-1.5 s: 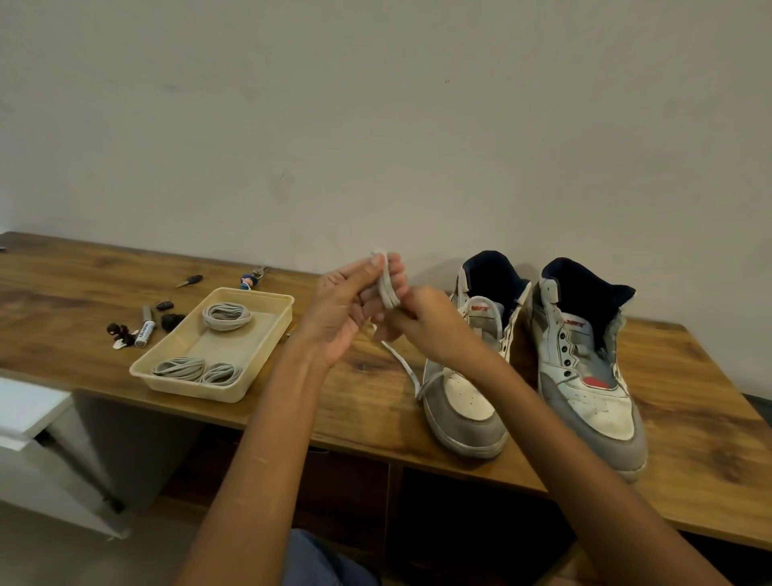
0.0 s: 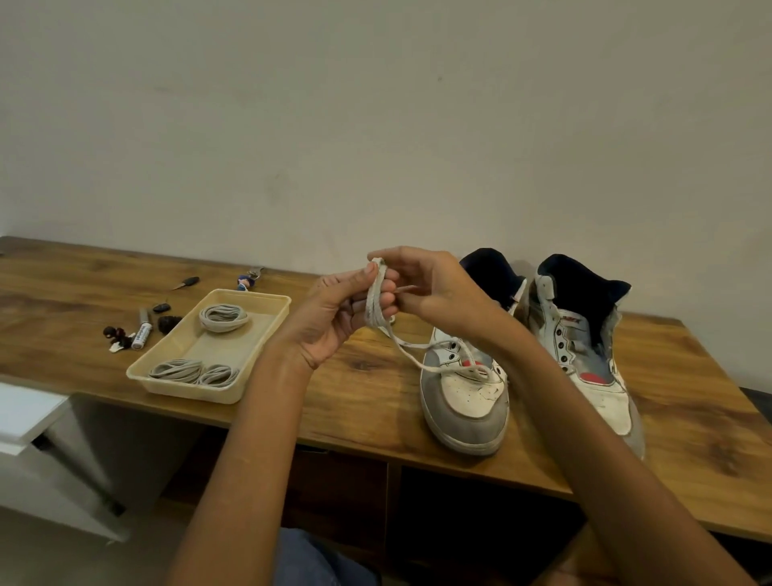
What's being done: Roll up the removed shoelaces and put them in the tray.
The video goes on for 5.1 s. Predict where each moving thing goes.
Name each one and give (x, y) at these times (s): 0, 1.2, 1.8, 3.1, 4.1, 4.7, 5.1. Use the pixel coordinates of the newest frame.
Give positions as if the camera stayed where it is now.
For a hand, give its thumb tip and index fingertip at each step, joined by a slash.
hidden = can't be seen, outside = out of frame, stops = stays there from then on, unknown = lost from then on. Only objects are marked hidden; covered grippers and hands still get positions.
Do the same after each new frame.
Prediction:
grey-white shoelace: (378, 302) (416, 344) (372, 287) (417, 339) (379, 280) (377, 275) (405, 294)
left hand: (381, 274)/(398, 281) (421, 334)/(442, 339) (369, 267)/(393, 262) (423, 330)/(439, 338) (371, 251)/(395, 257) (369, 258)/(382, 250) (420, 296)/(427, 293)
right hand: (398, 295)/(369, 258) (438, 224)/(441, 252) (374, 297)/(358, 257) (451, 225)/(454, 243) (385, 294)/(380, 312) (409, 310)/(397, 332) (421, 268)/(422, 285)

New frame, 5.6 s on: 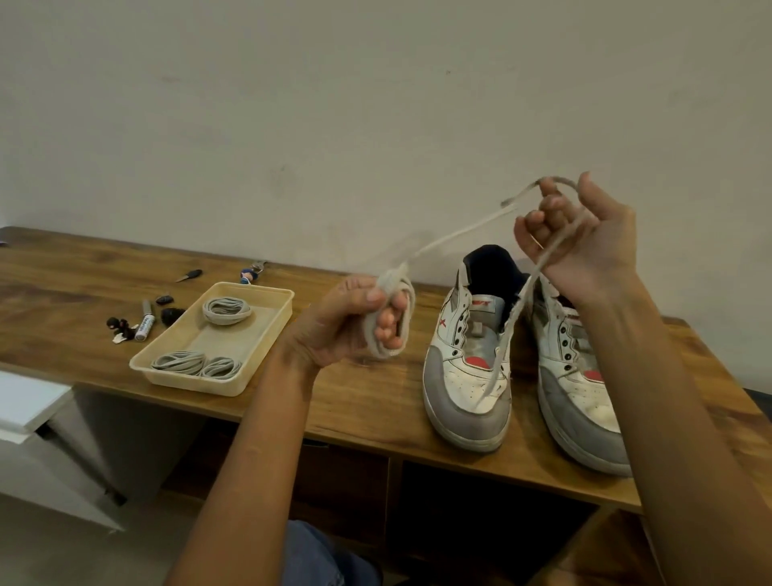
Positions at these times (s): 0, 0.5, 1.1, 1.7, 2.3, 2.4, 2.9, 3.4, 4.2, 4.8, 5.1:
grey-white shoelace: (391, 308) (395, 294) (412, 314) (356, 259) (341, 263) (350, 265) (325, 260) (321, 263) (449, 296) (375, 262) (397, 292)
left hand: (400, 291)/(419, 304) (406, 277)/(424, 281) (419, 302)/(443, 312) (341, 234)/(360, 231) (338, 241)/(350, 237) (356, 248)/(365, 244) (305, 242)/(317, 239) (299, 245)/(311, 242) (462, 302)/(440, 320) (379, 260)/(390, 276) (401, 292)/(407, 310)
right hand: (573, 173)/(541, 183) (405, 286)/(384, 264) (433, 238)/(414, 232) (377, 292)/(372, 295) (427, 303)/(420, 323) (426, 293)/(419, 317) (434, 290)/(448, 323) (453, 274)/(461, 304) (467, 223)/(470, 248) (473, 226)/(464, 259) (484, 196)/(464, 217)

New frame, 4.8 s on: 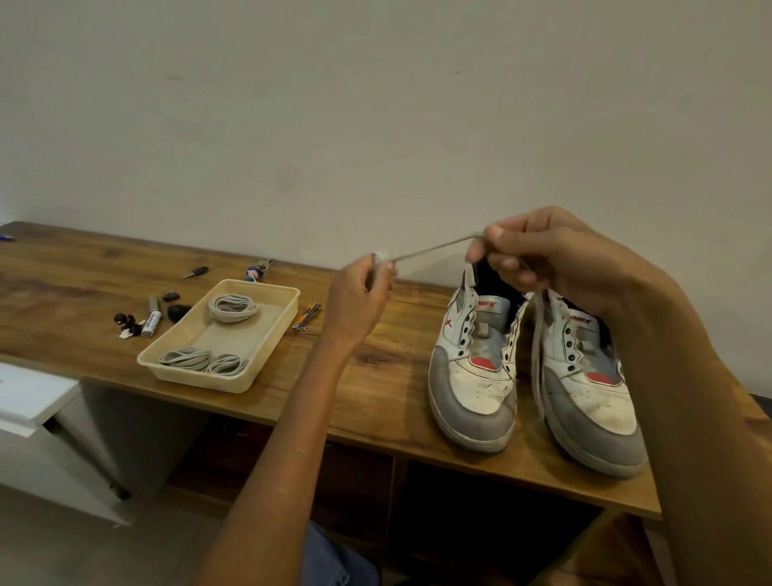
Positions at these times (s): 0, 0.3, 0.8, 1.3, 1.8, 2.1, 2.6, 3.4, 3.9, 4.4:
grey-white shoelace: (384, 261) (404, 291) (403, 296) (418, 294) (436, 307) (422, 288) (383, 270) (448, 324) (427, 297) (396, 273)
left hand: (387, 259)/(397, 276) (408, 291)/(414, 309) (410, 273)/(422, 285) (425, 283)/(435, 293) (459, 301)/(469, 305) (430, 273)/(448, 272) (383, 248)/(397, 246) (460, 318)/(474, 325) (434, 277)/(458, 288) (384, 246)/(408, 250)
right hand: (483, 226)/(474, 259) (494, 196)/(474, 218) (421, 280)/(415, 268) (445, 251)/(441, 254) (443, 261)/(446, 281) (441, 264)/(432, 254) (406, 323)/(397, 333) (477, 217)/(463, 240) (449, 280)/(434, 250) (412, 305)/(411, 324)

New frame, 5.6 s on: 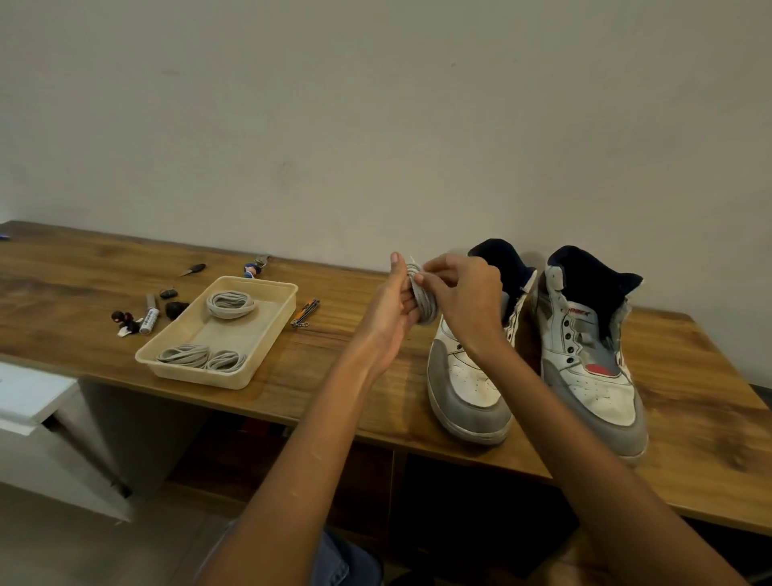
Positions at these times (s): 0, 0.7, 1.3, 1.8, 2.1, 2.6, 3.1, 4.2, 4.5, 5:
grey-white shoelace: (421, 294) (379, 287) (219, 265) (260, 287) (255, 306) (263, 307) (265, 314) (272, 309) stops
grey-white shoelace: (226, 360) (226, 360) (226, 360) (226, 360) (226, 360) (226, 360) (226, 360) (226, 360) (226, 360) (262, 296)
left hand: (397, 256)/(438, 275) (368, 248)/(396, 281) (228, 273)/(236, 256) (199, 284)/(192, 271) (195, 294)/(193, 278) (185, 295)/(180, 277) (187, 295)/(184, 277) (315, 285)/(331, 276) (258, 287)/(268, 277) (204, 297)/(205, 277)
right hand: (416, 271)/(423, 266) (377, 283)/(372, 276) (235, 269)/(231, 271) (268, 283)/(267, 280) (261, 291)/(258, 291) (270, 279)/(270, 279) (264, 291)/(265, 293) (393, 269)/(389, 264) (303, 306)/(302, 301) (276, 283)/(280, 279)

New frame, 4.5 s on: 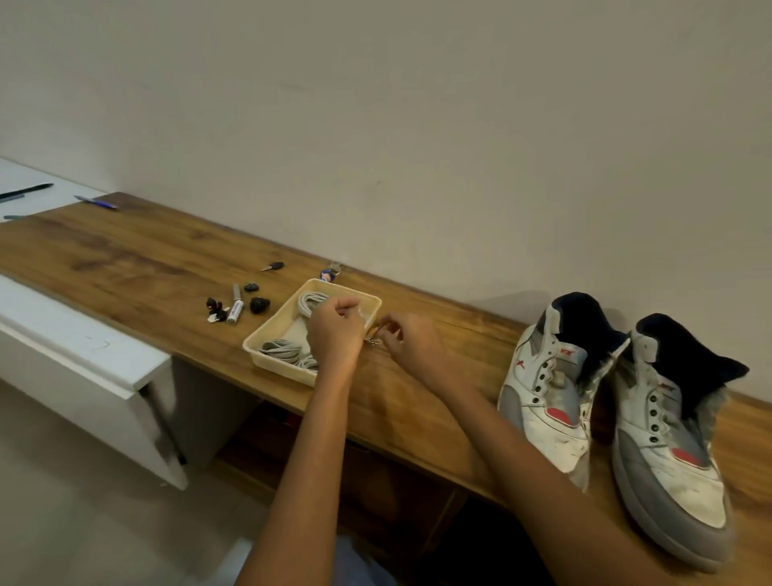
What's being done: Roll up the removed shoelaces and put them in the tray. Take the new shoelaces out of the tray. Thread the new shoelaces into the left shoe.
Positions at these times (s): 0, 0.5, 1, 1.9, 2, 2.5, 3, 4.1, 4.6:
grey-white shoelace: (309, 361) (358, 320) (488, 422) (544, 435) (554, 440) (515, 426) (507, 422) (505, 424) (500, 414)
left hand: (347, 305)/(357, 296) (298, 306)/(302, 288) (542, 370)/(538, 335) (470, 366)/(466, 360) (519, 343)/(527, 334) (581, 407)/(575, 397) (572, 414)/(575, 401) (562, 406)/(553, 408) (530, 341)/(537, 352)
right hand: (383, 328)/(380, 322) (364, 304)/(366, 299) (536, 314)/(522, 315) (629, 415)/(608, 410) (620, 423)/(601, 419) (596, 419)/(591, 416) (593, 415)/(588, 413) (580, 414)/(575, 405) (575, 388)/(573, 381)

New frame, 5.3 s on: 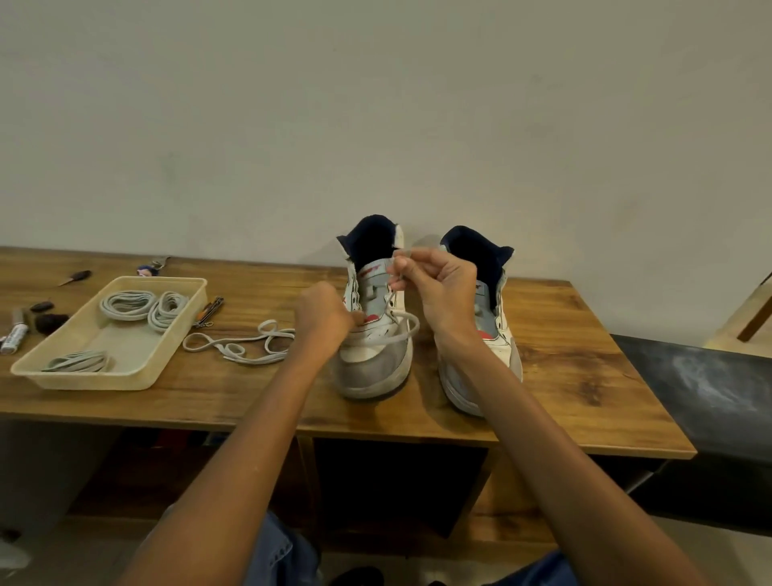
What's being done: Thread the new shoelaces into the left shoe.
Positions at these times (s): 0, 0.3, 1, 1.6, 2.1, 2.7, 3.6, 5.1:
grey-white shoelace: (280, 343) (277, 344) (272, 344) (277, 345) (269, 346) stops
white and grey high-top sneaker: (373, 315) (388, 328) (386, 332) stops
left hand: (370, 312)/(345, 319) (381, 325)/(362, 318) (374, 325)/(369, 328) (385, 336)/(370, 331) (386, 322)/(360, 330) (356, 345)/(357, 334) (365, 340)/(359, 328) (339, 303)/(351, 320)
right hand: (398, 261)/(393, 253) (394, 265)/(388, 257) (381, 310)/(379, 318) (401, 316)/(393, 312) (380, 278)/(375, 278) (375, 333)/(381, 327) (385, 342)/(375, 338) (385, 316)/(392, 301)

